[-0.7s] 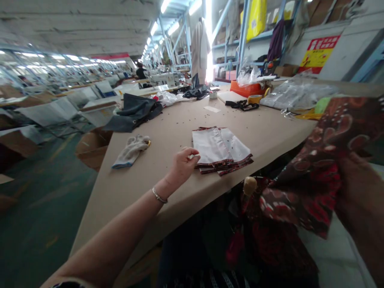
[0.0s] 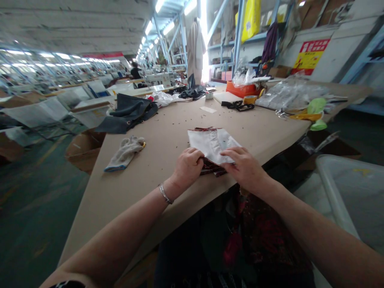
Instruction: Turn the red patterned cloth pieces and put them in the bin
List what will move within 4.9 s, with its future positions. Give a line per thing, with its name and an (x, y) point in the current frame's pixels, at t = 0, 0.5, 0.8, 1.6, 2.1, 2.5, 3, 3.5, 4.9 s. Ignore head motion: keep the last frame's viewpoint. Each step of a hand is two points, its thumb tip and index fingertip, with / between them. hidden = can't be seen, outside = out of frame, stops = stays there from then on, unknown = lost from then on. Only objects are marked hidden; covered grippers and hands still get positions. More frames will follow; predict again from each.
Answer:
red patterned cloth piece with white inside: (210, 147) (213, 157) (223, 182) (248, 194) (244, 200) (241, 175) (244, 203) (236, 196) (275, 221)
left hand: (199, 159)/(205, 160) (196, 170)/(195, 171) (218, 198)/(215, 200) (242, 177)/(240, 182) (233, 193)/(237, 193) (231, 168)/(226, 167) (245, 213)/(235, 185) (231, 198)/(230, 196) (244, 148)/(245, 150)
right hand: (222, 162)/(219, 155) (234, 171)/(227, 168) (239, 201)/(231, 204) (249, 175)/(243, 177) (242, 196)/(237, 201) (251, 186)/(245, 185) unknown

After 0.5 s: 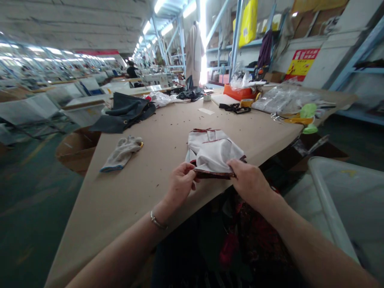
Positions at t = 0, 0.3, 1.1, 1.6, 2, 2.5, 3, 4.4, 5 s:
red patterned cloth piece with white inside: (213, 158) (223, 182) (246, 194) (242, 200) (240, 176) (242, 203) (234, 197) (272, 220) (271, 226)
red patterned cloth piece with white inside: hidden (234, 149) (234, 149) (234, 149) (234, 149) (234, 149) (234, 149) (230, 154) (221, 152)
left hand: (196, 171)/(195, 171) (219, 198)/(215, 199) (241, 177)/(238, 182) (231, 194)/(235, 193) (230, 169)/(226, 168) (243, 213)/(233, 186) (230, 198)/(229, 196) (242, 150)/(243, 152) (214, 148)/(213, 150)
right hand: (233, 171)/(227, 169) (238, 201)/(231, 204) (246, 176)/(241, 178) (239, 197)/(235, 202) (248, 187)/(243, 185) unknown

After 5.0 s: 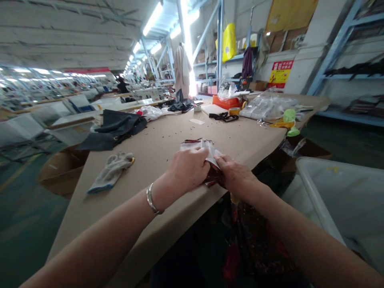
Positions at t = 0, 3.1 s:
red patterned cloth piece with white inside: (210, 162) (237, 148)
right hand: (222, 171)/(214, 157) (256, 169)/(251, 165)

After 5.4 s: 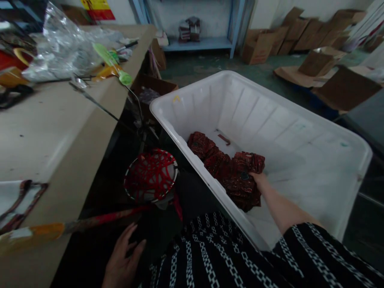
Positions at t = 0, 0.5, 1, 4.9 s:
left hand: (141, 242)/(136, 227) (93, 282)/(102, 269) outside outside

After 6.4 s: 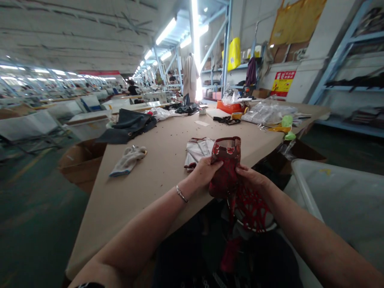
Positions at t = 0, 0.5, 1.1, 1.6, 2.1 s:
red patterned cloth piece with white inside: (225, 168) (264, 156) (247, 205) stops
left hand: (225, 165)/(228, 163) (197, 148)/(197, 150) (231, 160)/(230, 159) (226, 150)/(227, 152) (207, 149)/(206, 153)
right hand: (235, 170)/(228, 166) (267, 156)/(267, 152) (247, 171)/(247, 170) (241, 162)/(239, 163) (222, 159)/(216, 154)

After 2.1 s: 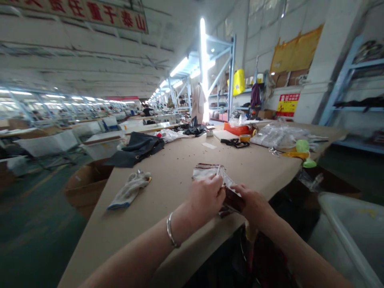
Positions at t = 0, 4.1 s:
red patterned cloth piece with white inside: (227, 192) (294, 229)
left hand: (219, 187)/(219, 191) (226, 192)/(223, 187)
right hand: (236, 196)/(229, 187) (309, 213)/(307, 211)

